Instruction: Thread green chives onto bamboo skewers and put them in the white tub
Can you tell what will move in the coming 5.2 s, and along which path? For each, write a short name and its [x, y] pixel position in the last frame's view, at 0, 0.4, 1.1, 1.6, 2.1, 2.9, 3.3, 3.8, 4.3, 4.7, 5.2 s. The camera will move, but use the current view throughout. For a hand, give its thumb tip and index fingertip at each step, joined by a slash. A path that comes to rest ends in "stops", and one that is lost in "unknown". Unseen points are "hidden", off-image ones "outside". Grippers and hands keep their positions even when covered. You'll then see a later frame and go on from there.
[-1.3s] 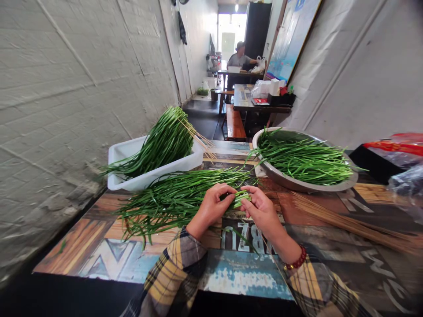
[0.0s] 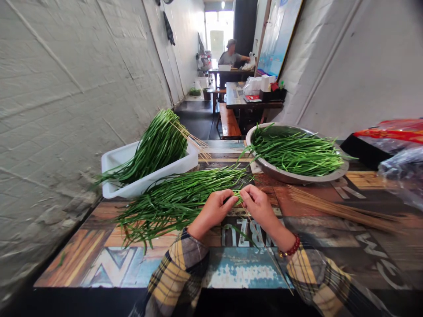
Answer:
bamboo skewer: [270, 245] [267, 236] [267, 238] [267, 236] [264, 241] [256, 243] [271, 238] [283, 229] [292, 223] [272, 205] [269, 202]
bunch of green chives: [217, 206] [214, 198] [212, 198] [214, 200] [214, 204] [212, 208] [222, 197] [225, 187] [236, 210] [228, 228] [227, 228]
left hand: [240, 197]/[233, 208] [234, 189]/[228, 202] [230, 186]/[224, 202] [235, 189]/[228, 205] [234, 190]/[228, 206] [238, 199]/[240, 195] [210, 205]/[218, 188] [176, 193]/[179, 172] [166, 195]/[164, 177] [161, 195]/[161, 187] [180, 198]/[179, 198]
right hand: [242, 191]/[242, 199] [249, 187]/[241, 193] [240, 202]/[234, 210] [238, 199]/[233, 208] [238, 201]/[234, 211] [238, 196]/[238, 198] [256, 183]/[254, 186] [279, 173]/[274, 178] [276, 179]/[268, 184] [254, 187]/[251, 190] [254, 188]/[250, 191]

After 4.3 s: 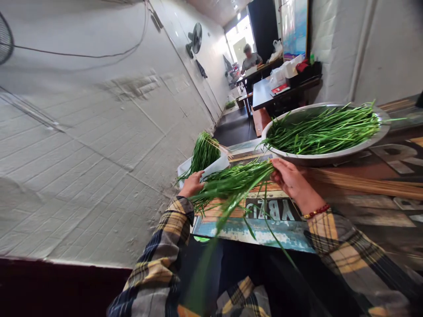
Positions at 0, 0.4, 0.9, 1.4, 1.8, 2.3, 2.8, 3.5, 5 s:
bamboo skewer: [291, 195] [280, 184] [277, 182] [276, 183] [277, 182] [276, 183] [275, 184] [243, 242] [264, 241]
bunch of green chives: [243, 187] [244, 202] [242, 200] [241, 201] [242, 202] [242, 200] [240, 194] [226, 198] [227, 213]
left hand: [207, 183]/[205, 173] [203, 182]/[204, 178] [211, 182]/[213, 184] [215, 192]/[209, 196] [206, 204]/[209, 199] [228, 204]/[229, 206] [224, 175]/[226, 178] [223, 193]/[221, 195] [224, 196]/[227, 196]
right hand: [271, 162]/[270, 167] [261, 171]/[262, 174] [260, 171]/[261, 175] [259, 172]/[259, 175] [260, 173]/[260, 176] [261, 172]/[260, 176] [257, 172]/[257, 176] [241, 194]/[244, 201] [241, 201]/[242, 205]

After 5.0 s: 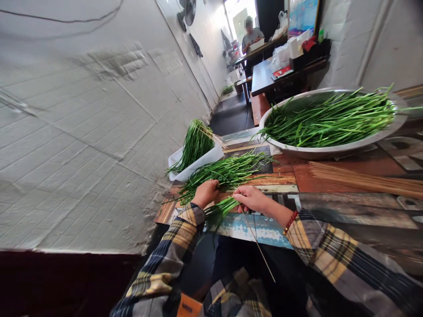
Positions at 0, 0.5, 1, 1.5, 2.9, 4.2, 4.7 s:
bamboo skewer: [256, 240] [264, 224] [247, 213] [266, 210] [258, 204] [257, 203] [264, 205]
bunch of green chives: [218, 210] [222, 198] [224, 183] [230, 179] stops
single green chive stalk: hidden [197, 187] [198, 174] [198, 184] [192, 188] [190, 185] [193, 184]
left hand: [216, 190]/[219, 190] [207, 179]/[207, 180] [226, 162]/[228, 159] [237, 167]/[239, 167] [233, 168]/[236, 165] [230, 166]/[233, 169] [238, 165]/[240, 167]
right hand: [233, 197]/[234, 201] [240, 179]/[240, 185] [244, 173]/[243, 176] [247, 169]/[246, 171] stops

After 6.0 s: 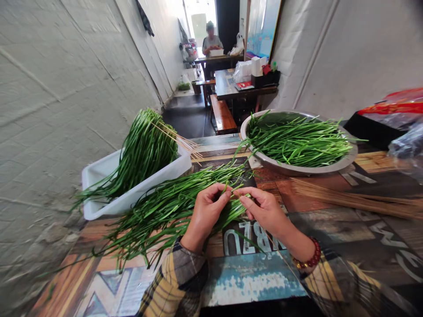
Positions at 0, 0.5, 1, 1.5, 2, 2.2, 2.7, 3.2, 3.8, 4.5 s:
left hand: [233, 193]/[234, 194] [233, 193]/[233, 194] [233, 194]/[233, 197] [233, 196]/[235, 198] [235, 198]/[238, 200] [238, 200]/[239, 205] [230, 193]/[233, 192] [231, 196]/[233, 196] stops

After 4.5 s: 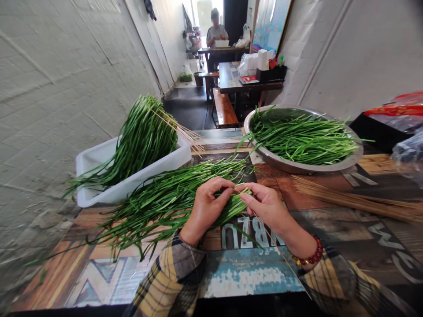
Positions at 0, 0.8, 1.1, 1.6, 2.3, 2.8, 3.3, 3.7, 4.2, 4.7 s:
bunch of green chives: [226, 210] [225, 208] [225, 209] [218, 217] [218, 217] [220, 217] [219, 214] [220, 213] [223, 211] [224, 212]
single green chive stalk: hidden hidden hidden hidden hidden [182, 200] [174, 194] [181, 200] [187, 205] [188, 206]
left hand: [232, 188]/[236, 190] [233, 189]/[237, 191] [234, 192]/[241, 196] [213, 181]/[217, 179] [206, 181]/[208, 181] [224, 189]/[224, 188] [214, 179]/[217, 181] [223, 185]/[226, 187] [232, 190]/[233, 191] [231, 191]/[234, 193]
right hand: [239, 196]/[234, 192] [239, 194]/[237, 186] [239, 194]/[239, 188] [237, 201]/[236, 197] [237, 202]/[235, 199] [236, 204]/[234, 199] [236, 202]/[234, 198] [237, 201]/[233, 196] [239, 198]/[234, 192] [239, 198]/[234, 191]

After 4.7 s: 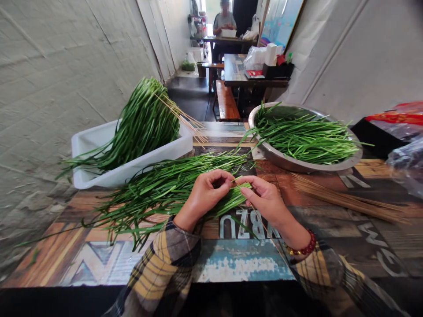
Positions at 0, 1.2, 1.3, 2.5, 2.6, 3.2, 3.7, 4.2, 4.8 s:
bamboo skewer: [268, 232] [271, 233] [271, 233] [271, 240] [271, 242] [274, 245] stops
bunch of green chives: [223, 203] [224, 202] [224, 202] [223, 203] [222, 205] [220, 212] stops
left hand: [232, 183]/[235, 184] [232, 182]/[234, 186] [232, 182]/[234, 186] [225, 177]/[231, 179] [222, 177]/[227, 178] [202, 168]/[205, 169] [201, 168]/[202, 169] [215, 182]/[217, 181] [216, 181]/[217, 184]
right hand: [240, 190]/[235, 183] [240, 190]/[234, 184] [239, 190]/[235, 185] [239, 191]/[237, 184] [238, 194]/[236, 189] [237, 203]/[234, 199] stops

